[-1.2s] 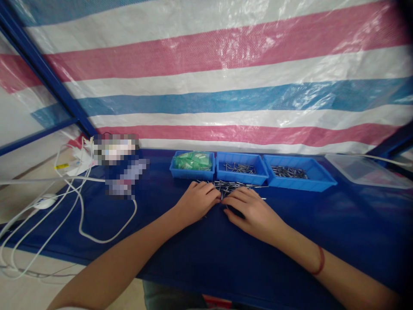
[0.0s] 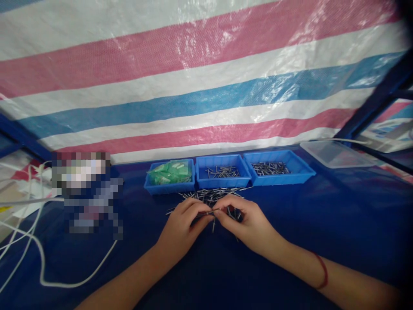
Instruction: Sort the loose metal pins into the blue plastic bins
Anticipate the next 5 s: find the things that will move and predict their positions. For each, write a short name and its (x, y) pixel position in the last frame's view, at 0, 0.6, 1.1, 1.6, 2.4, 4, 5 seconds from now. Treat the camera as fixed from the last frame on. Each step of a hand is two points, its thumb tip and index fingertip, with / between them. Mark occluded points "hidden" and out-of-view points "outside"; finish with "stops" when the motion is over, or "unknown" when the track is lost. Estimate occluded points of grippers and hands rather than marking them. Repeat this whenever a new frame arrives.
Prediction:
thin metal pin: (214, 211) (265, 165) hidden hidden hidden hidden hidden
left hand: (211, 217)/(211, 215) (197, 237)/(191, 223) (183, 232)/(185, 235) (205, 224)/(206, 223) (211, 222)/(212, 221) (209, 230)/(216, 233) (202, 208)/(203, 209)
right hand: (218, 212)/(217, 215) (265, 165)/(268, 165) (234, 192)/(233, 189) (216, 220)/(210, 219) (216, 214)/(214, 219) (215, 203)/(213, 203) (210, 212)/(208, 219)

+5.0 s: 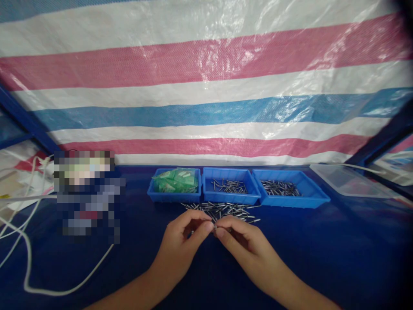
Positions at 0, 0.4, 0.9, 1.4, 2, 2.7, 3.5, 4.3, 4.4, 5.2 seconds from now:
left hand: (210, 225)/(210, 225) (210, 229)/(210, 220) (196, 240)/(195, 239) (210, 231)/(212, 236) (217, 241)/(222, 243) (213, 236)/(213, 232) (224, 266)/(226, 261) (220, 240)/(217, 236) (219, 239)/(217, 234) (218, 238)/(215, 237)
right hand: (219, 230)/(214, 238) (228, 223)/(227, 228) (261, 189)/(262, 182) (222, 237)/(217, 234) (224, 235)/(222, 239) (228, 233)/(224, 236) (256, 195)/(254, 189) (223, 234)/(222, 235) stops

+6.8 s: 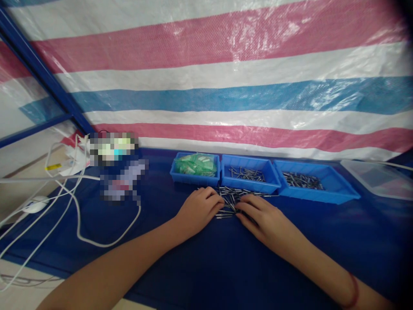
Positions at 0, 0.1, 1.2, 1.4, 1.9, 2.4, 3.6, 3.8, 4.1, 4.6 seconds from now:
pile of loose metal pins: (232, 201) (232, 201) (232, 205) (232, 205) (232, 207) (233, 210) (232, 209) (237, 209) (242, 213) (235, 207)
left hand: (224, 205)/(223, 205) (225, 205)/(225, 204) (238, 230)/(228, 197) (239, 231)/(232, 199) (236, 229)/(228, 198) (234, 223)/(233, 199) (234, 220)/(237, 192) (235, 214)/(239, 191) (258, 249)/(244, 199) (256, 245)/(260, 219)
right hand: (240, 214)/(234, 211) (240, 214)/(233, 213) (237, 211)/(239, 195) (237, 211)/(236, 197) (240, 210)/(240, 197) (232, 218)/(230, 200) (224, 213)/(226, 191) (231, 209)/(229, 196) (251, 190)/(245, 176) (260, 185)/(244, 177)

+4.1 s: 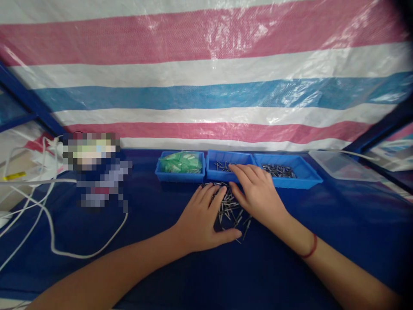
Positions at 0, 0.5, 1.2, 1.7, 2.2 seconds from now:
pile of loose metal pins: (226, 208) (220, 203) (217, 204) stops
thin metal pin: hidden (261, 253) (263, 272) (263, 276) (262, 265)
left hand: (241, 240)/(228, 194) (240, 236)/(243, 212) (261, 282)/(261, 269) (260, 272)/(260, 269) (257, 261)/(255, 260)
right hand: (234, 184)/(228, 172) (242, 179)/(228, 173) (254, 197)/(248, 192) (248, 201)/(243, 201) (247, 205)/(244, 205)

